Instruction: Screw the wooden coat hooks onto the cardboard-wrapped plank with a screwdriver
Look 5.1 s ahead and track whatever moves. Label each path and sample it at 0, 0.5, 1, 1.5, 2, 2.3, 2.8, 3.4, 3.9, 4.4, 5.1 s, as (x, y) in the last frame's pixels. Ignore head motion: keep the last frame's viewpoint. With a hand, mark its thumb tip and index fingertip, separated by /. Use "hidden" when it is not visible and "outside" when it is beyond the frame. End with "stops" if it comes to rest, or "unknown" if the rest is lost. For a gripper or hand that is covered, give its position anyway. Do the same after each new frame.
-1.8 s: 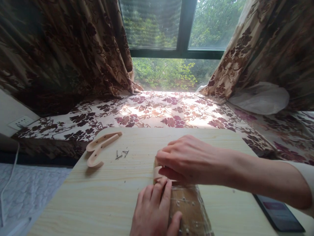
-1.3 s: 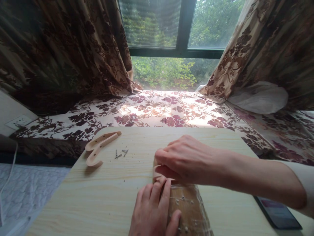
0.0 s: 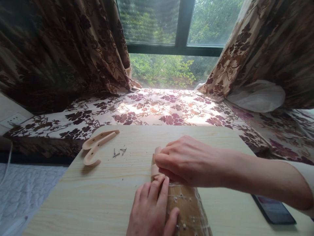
black-handled screwdriver: hidden hidden hidden hidden (164, 163) (166, 170) (166, 172) (165, 172) (166, 172) (164, 167) (187, 159)
right hand: (163, 170)/(168, 170) (163, 171)/(168, 171) (165, 169)/(169, 171) (167, 172)/(171, 172) (163, 168)/(170, 167) (159, 166)/(167, 166) (162, 167)/(168, 168) (160, 167)/(167, 166) (163, 169)/(170, 169) (166, 170)/(171, 170) (183, 162)/(192, 165)

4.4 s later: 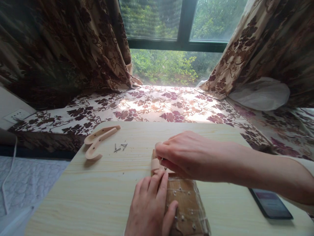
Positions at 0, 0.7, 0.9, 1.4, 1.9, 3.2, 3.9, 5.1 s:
black-handled screwdriver: (163, 161) (186, 154) (186, 155) (182, 151) (181, 152) (182, 157) (182, 151) (164, 162)
left hand: (169, 199)/(168, 174) (168, 195)/(170, 173) (168, 195)/(169, 173) (169, 195)/(170, 173) (169, 196)/(170, 173) (175, 193)/(176, 170) (171, 198)/(171, 173) (171, 197)/(168, 174)
right hand: (165, 164)/(170, 164) (182, 156)/(191, 160) (183, 158)/(189, 162) (174, 151)/(183, 153) (176, 153)/(185, 153) (185, 160)/(189, 161) (180, 155)/(188, 156) (169, 164)/(171, 166)

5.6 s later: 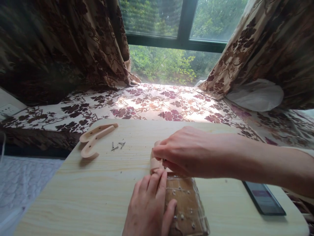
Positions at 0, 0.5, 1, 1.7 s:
black-handled screwdriver: (163, 161) (164, 159) (165, 160) (174, 154)
right hand: (167, 163)/(169, 163) (167, 161)/(170, 162) (169, 161)/(173, 162) (174, 153)/(185, 159)

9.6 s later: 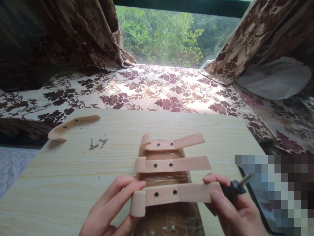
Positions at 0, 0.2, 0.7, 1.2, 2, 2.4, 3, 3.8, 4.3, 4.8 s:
black-handled screwdriver: (236, 187) (231, 185) (235, 190) (234, 187) (229, 180) (228, 183) stops
wooden coat hook: (175, 193) (174, 191) (173, 192) (174, 193) (173, 190) (173, 193) (172, 191) (186, 196) stops
left hand: (135, 207)/(142, 190) (135, 202)/(143, 185) (134, 202)/(143, 185) (136, 201)/(143, 184) (94, 146)/(90, 139) unknown
right hand: (208, 191)/(205, 185) (205, 187)/(203, 180) (201, 187)/(200, 183) (200, 188)/(199, 185) (200, 189)/(200, 182) (201, 190)/(200, 184) (201, 187)/(200, 183) (202, 189)/(199, 185) (205, 190)/(202, 187) (203, 191)/(201, 187)

